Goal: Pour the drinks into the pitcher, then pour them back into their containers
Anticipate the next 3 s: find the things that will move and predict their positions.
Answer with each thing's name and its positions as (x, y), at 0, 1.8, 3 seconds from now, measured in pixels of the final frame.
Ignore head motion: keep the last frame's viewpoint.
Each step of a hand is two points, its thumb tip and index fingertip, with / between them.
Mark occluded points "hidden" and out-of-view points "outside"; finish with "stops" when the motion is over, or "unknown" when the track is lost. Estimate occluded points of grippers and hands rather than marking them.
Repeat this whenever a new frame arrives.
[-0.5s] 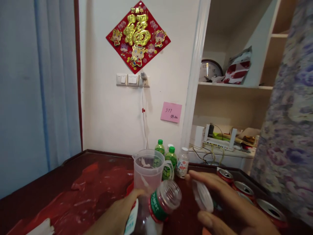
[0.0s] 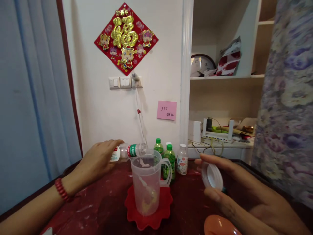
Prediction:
clear plastic bottle with green and white label: (120, 153) (125, 136) (141, 186)
white bottle cap: (213, 177) hidden (172, 188)
left hand: (121, 157)/(124, 144) (125, 137)/(138, 136) (127, 192)/(146, 167)

